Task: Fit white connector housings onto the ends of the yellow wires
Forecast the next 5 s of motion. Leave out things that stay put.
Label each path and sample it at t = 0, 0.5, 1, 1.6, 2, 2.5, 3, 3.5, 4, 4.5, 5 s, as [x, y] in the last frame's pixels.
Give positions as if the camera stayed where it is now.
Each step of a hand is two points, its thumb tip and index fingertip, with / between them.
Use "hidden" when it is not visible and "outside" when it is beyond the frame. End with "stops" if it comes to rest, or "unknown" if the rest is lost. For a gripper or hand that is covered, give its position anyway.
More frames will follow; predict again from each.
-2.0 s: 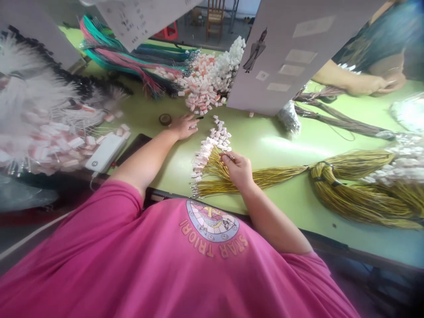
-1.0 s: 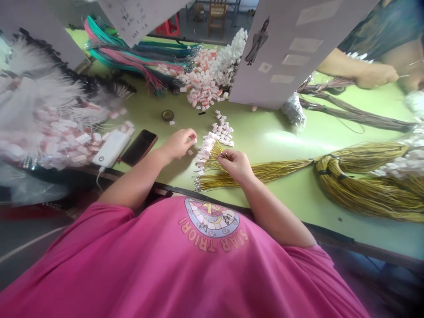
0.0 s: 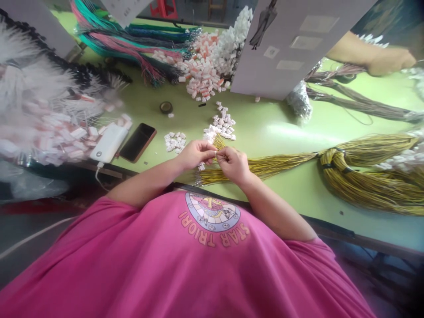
white connector housing: hidden hidden [209, 145] [217, 151] [218, 150] hidden hidden hidden hidden hidden hidden
left hand: [220, 155]/[217, 154] [183, 136]/[184, 136] [213, 147]/[210, 144] [218, 155]/[217, 150] [219, 155]/[219, 151] [178, 135]/[181, 136] [207, 151]/[210, 146] [213, 150]/[215, 145] [216, 153]/[218, 149] stops
right hand: [218, 157]/[216, 158] [222, 150]/[219, 146] [220, 151]/[221, 153] [218, 155]/[217, 158] [218, 153]/[219, 158] [220, 150]/[218, 145] [218, 150]/[216, 150] [218, 152]/[220, 158] stops

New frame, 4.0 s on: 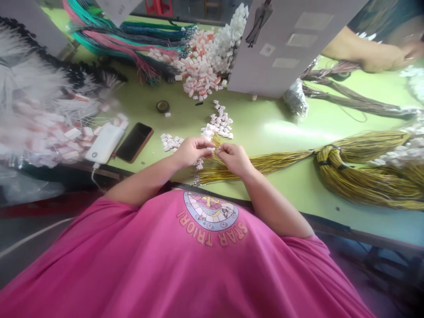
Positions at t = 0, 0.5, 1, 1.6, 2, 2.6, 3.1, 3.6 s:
white connector housing: hidden hidden hidden hidden hidden [207, 138] [210, 148] [211, 150]
left hand: [214, 152]/[216, 148] [215, 151]/[217, 147] [214, 151]/[215, 147] [186, 125]/[187, 120] [170, 121]/[171, 118] [209, 140]/[208, 135] [211, 151]/[212, 145] [213, 151]/[214, 149]
right hand: [215, 152]/[218, 158] [216, 151]/[217, 157] [217, 153]/[217, 158] [224, 144]/[218, 145] [220, 152]/[217, 152] [218, 154]/[218, 154] [217, 154]/[218, 154] [221, 155]/[219, 158]

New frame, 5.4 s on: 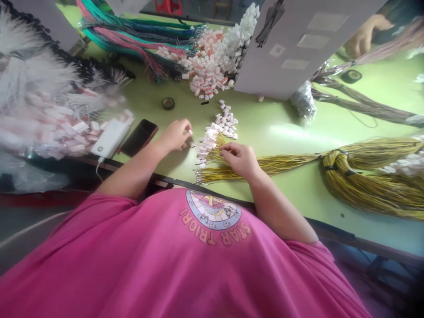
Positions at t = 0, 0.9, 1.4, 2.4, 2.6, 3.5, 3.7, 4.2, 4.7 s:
left hand: [194, 135]/[192, 133] [215, 151]/[215, 147] [217, 152]/[217, 150] [192, 147]/[193, 147] [191, 144]/[191, 144] [217, 152]/[215, 147] [217, 154]/[216, 148] [217, 157]/[217, 152] [189, 136]/[189, 135]
right hand: [222, 152]/[218, 151] [221, 153]/[220, 159] [219, 152]/[216, 156] [215, 174]/[212, 174] [210, 176]/[211, 176] [219, 152]/[220, 154] [219, 151]/[220, 155] [217, 152]/[222, 158] [217, 151]/[217, 151]

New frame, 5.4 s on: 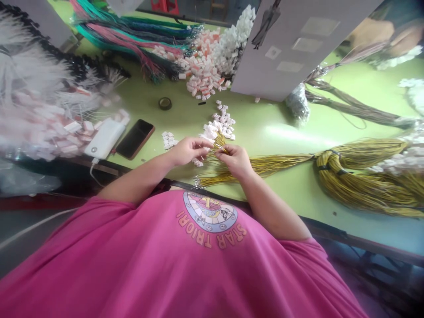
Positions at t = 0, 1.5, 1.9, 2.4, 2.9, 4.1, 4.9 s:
white connector housing: hidden hidden [207, 148] [209, 149] [214, 155] hidden hidden
left hand: [210, 152]/[213, 148] [192, 138]/[192, 135] [209, 151]/[211, 146] [211, 153]/[212, 148] [216, 160]/[214, 158] [212, 154]/[213, 152] [214, 154]/[213, 154]

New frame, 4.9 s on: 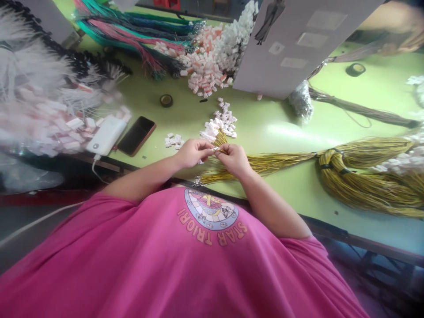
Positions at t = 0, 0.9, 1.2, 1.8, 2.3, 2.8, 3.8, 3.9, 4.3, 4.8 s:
left hand: [215, 151]/[214, 151] [184, 137]/[187, 135] [213, 145]/[210, 147] [212, 151]/[214, 147] [213, 151]/[215, 148] [180, 134]/[185, 133] [211, 147]/[210, 147] [212, 148]/[211, 147] [216, 152]/[215, 152] [187, 137]/[187, 135]
right hand: [215, 152]/[217, 157] [218, 150]/[219, 152] [216, 151]/[221, 157] [218, 151]/[220, 158] [214, 151]/[218, 157] [220, 146]/[218, 145] [215, 152]/[220, 159] [215, 152]/[219, 159] [213, 152]/[215, 158] [219, 149]/[217, 148]

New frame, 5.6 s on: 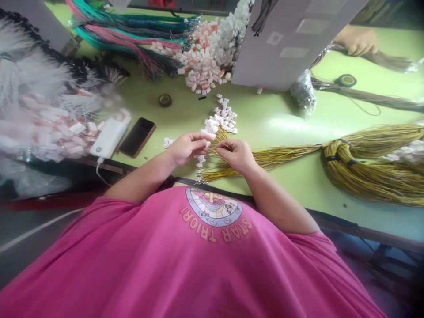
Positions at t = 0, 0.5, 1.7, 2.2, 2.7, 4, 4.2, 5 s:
white connector housing: hidden hidden [194, 139] [209, 148] [212, 150] hidden hidden hidden
left hand: [208, 144]/[211, 141] [210, 149]/[211, 146] [195, 141]/[194, 139] [209, 149]/[211, 146] [211, 153]/[213, 150] [208, 148]/[210, 145] [207, 147]/[209, 146] [214, 150]/[213, 150]

